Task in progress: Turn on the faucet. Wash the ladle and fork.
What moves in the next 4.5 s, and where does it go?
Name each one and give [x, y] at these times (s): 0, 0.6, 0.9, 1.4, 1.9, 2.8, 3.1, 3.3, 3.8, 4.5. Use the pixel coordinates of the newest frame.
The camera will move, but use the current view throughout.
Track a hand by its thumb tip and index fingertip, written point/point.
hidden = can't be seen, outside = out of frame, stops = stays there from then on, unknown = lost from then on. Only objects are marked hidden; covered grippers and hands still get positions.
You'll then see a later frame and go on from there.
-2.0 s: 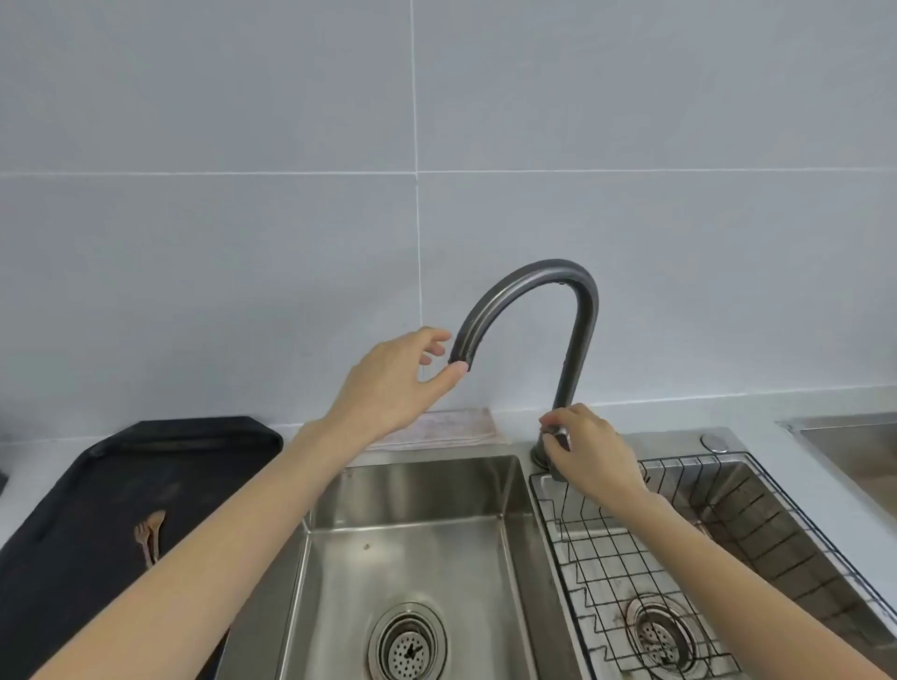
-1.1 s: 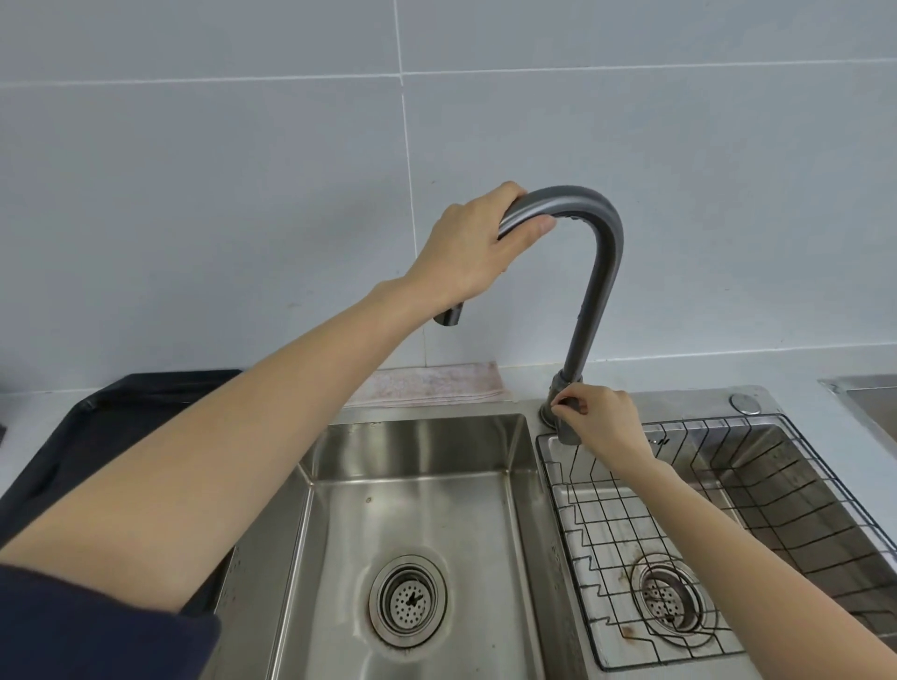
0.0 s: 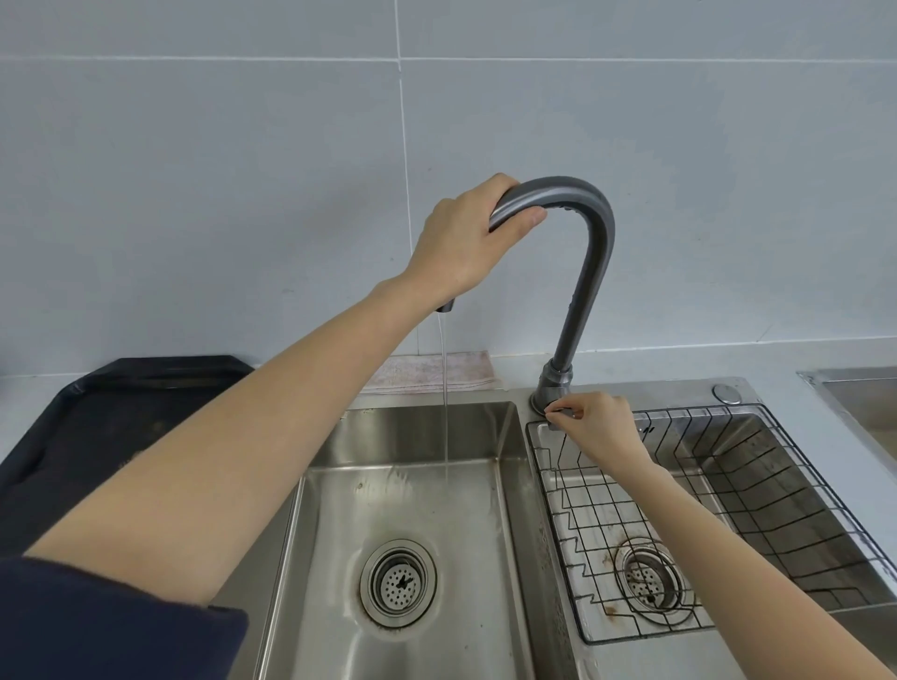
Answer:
twisted bar spoon with fork end: [119, 490] [119, 490] [119, 490] [119, 490] [119, 490] [121, 550] [167, 521] [249, 512] [432, 465] [462, 467]
left hand: [537, 201]/[523, 196] [438, 299]/[437, 222] [343, 389]/[326, 313] [202, 506]/[186, 445] [132, 561]/[125, 557] [152, 550]/[152, 566] [185, 516]/[199, 522] [257, 488]/[271, 494] [429, 404]/[439, 409] [460, 387]/[464, 396]
right hand: [551, 411]/[545, 409] [513, 429]/[504, 392] [449, 464]/[449, 412] [290, 523]/[295, 490] [163, 572]/[180, 564] [166, 586]/[165, 579] [214, 576]/[209, 569] [293, 573]/[280, 568] [448, 533]/[437, 528] [465, 526]/[467, 527]

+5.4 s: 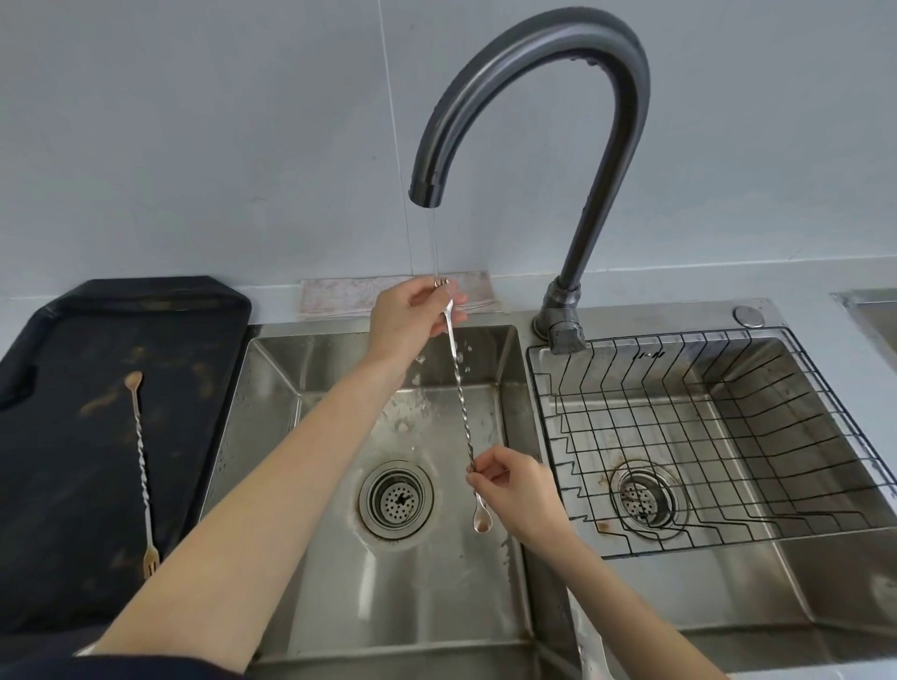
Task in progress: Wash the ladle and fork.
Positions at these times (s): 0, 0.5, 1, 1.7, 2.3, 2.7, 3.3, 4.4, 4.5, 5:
twisted bar spoon with fork end: [462, 404] [447, 374] [439, 347] [429, 357] [444, 336] [443, 318] [435, 302] [385, 424] [387, 437] [394, 489]
left hand: [448, 282]/[459, 283] [435, 341]/[436, 336] [436, 367]/[453, 373] [433, 369]/[443, 386] [450, 312]/[464, 331] [448, 302]/[460, 316] [426, 282]/[447, 279] [345, 412]/[345, 413] [349, 431]/[349, 432] [355, 480]/[357, 480]
right hand: [467, 469]/[467, 472] [470, 384]/[456, 365] [433, 299]/[426, 310] [426, 268]/[417, 263] [438, 255]/[424, 254] [434, 254]/[421, 262] [468, 306]/[457, 295] [454, 438]/[452, 436] [455, 452]/[454, 450] [453, 477]/[450, 479]

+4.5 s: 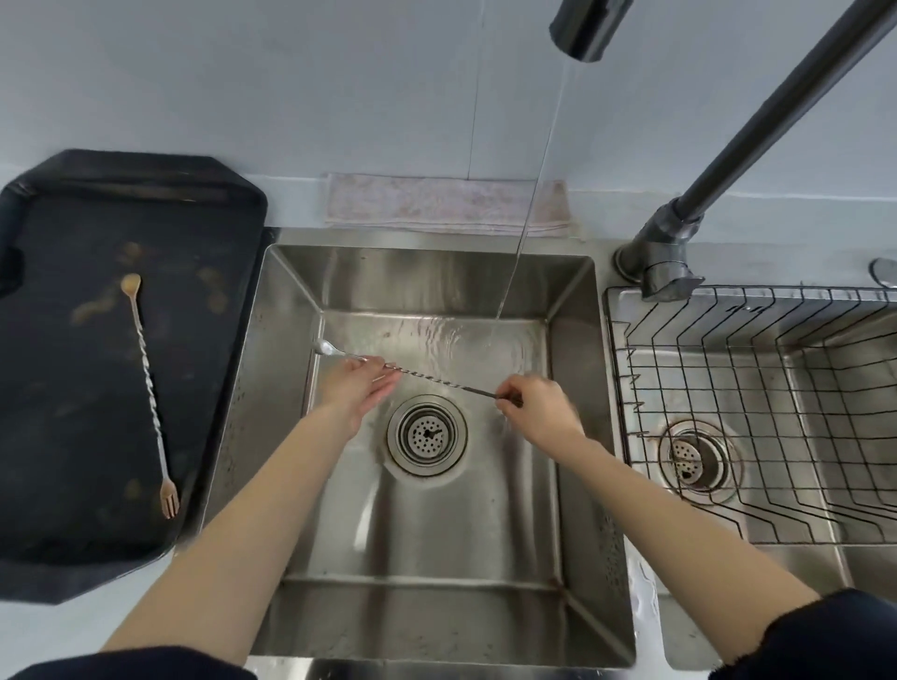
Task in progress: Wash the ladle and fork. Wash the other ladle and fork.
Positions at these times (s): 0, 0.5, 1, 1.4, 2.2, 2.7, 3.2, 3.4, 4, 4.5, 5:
twisted bar spoon with fork end: [425, 376] [426, 429] stops
twisted bar spoon with fork end: [150, 394] [150, 394] [150, 394] [150, 394] [150, 394] [154, 394] [150, 396] [142, 370] [340, 377] [479, 370] [509, 369]
left hand: [383, 365]/[384, 368] [384, 413]/[387, 415] [381, 423]/[386, 421] [363, 412]/[358, 399] [138, 419]/[141, 423] [151, 384]/[154, 398] [150, 391]/[153, 400] [139, 372]/[149, 373] [336, 338]/[347, 334] [465, 265]/[490, 260] [531, 237]/[544, 240]
right hand: [501, 399]/[498, 397] [491, 422]/[487, 422] [491, 430]/[485, 429] [447, 439]/[448, 412] [188, 460]/[196, 459] [136, 443]/[175, 414] [148, 441]/[167, 425] [154, 431]/[164, 419] [345, 443]/[345, 444] [475, 436]/[485, 451] [492, 438]/[493, 442]

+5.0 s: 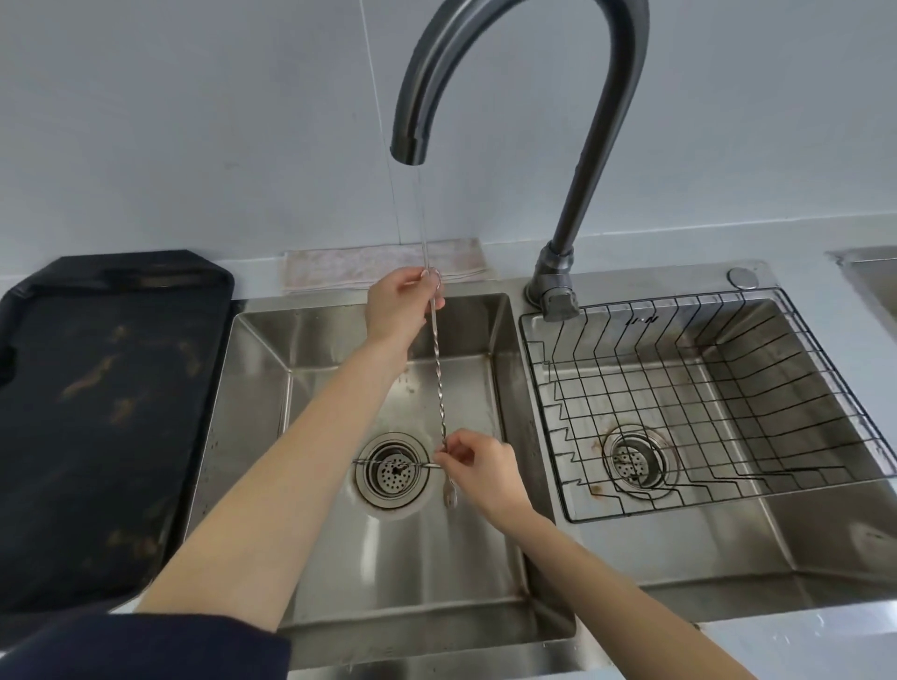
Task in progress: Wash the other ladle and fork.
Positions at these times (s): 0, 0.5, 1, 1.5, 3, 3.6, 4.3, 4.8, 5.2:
twisted bar spoon with fork end: [439, 386] [437, 385] [417, 366] [405, 334] [426, 281] [426, 287] [413, 395] [405, 482] [404, 492]
left hand: [435, 278]/[443, 278] [427, 268]/[435, 269] [395, 333]/[402, 322] [405, 363]/[417, 372] [430, 312]/[449, 321] [431, 307]/[431, 321] [376, 418]/[377, 413] [381, 479]/[387, 476] [381, 489]/[385, 484]
right hand: [434, 448]/[437, 453] [435, 446]/[431, 442] [434, 383]/[426, 361] [411, 273]/[402, 267] [401, 185]/[387, 211] [406, 247]/[393, 241] [460, 361]/[460, 362] [473, 465]/[467, 476] [472, 468]/[470, 469]

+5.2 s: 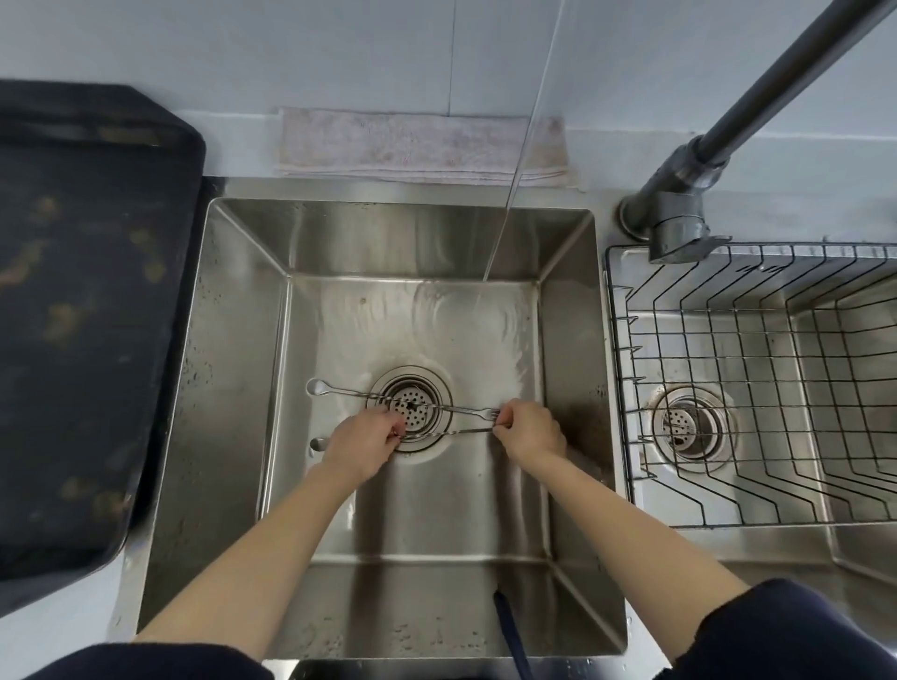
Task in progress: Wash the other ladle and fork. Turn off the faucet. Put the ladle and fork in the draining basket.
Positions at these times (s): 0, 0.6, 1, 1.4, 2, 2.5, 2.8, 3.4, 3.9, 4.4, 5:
faucet lever handle: [688, 245] [688, 245] [688, 245] [678, 237] [681, 230] [681, 227] [682, 227] [691, 231] stops
left hand: [396, 432]/[400, 425] [408, 410]/[413, 394] [461, 358]/[467, 324] [710, 153]/[720, 64] unknown
right hand: [503, 420]/[499, 419] [496, 409]/[489, 390] [537, 377]/[533, 330] [703, 297]/[691, 263] [723, 239]/[707, 234] [727, 185]/[710, 185] [730, 189]/[713, 185] [540, 314]/[539, 264] [463, 387]/[460, 366] [453, 428]/[447, 416] [458, 422]/[453, 418]

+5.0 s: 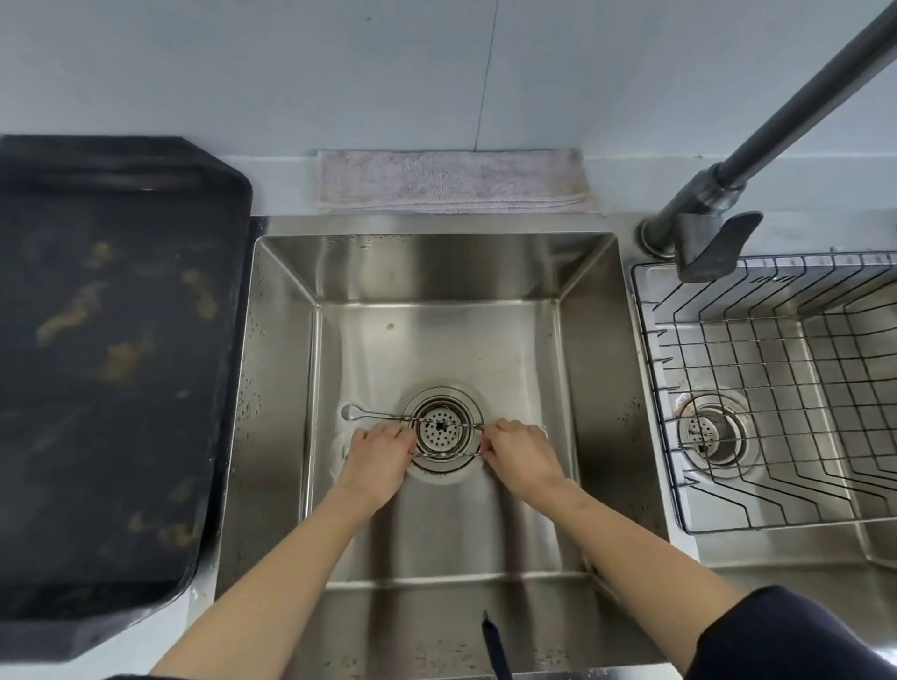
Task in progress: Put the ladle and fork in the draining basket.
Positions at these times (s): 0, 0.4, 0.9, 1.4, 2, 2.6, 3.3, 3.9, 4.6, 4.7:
twisted bar spoon with fork end: [446, 454] [454, 443] [501, 460] [711, 460] [857, 428] [787, 365] [771, 373] [817, 414] stops
left hand: [405, 441]/[411, 437] [413, 436]/[417, 426] [451, 455]/[450, 440] [662, 454]/[652, 437] [813, 425]/[795, 408] [742, 355]/[731, 351] [723, 364]/[712, 359] [751, 390]/[746, 330] [521, 438]/[500, 353] [494, 438]/[473, 356]
right hand: [494, 439]/[487, 436] [515, 438]/[498, 424] [587, 505]/[571, 484] [821, 469]/[791, 447] outside/[896, 396] [841, 360]/[814, 350] [823, 371]/[794, 358] [808, 407]/[788, 354] [589, 432]/[586, 364] [560, 432]/[557, 367]

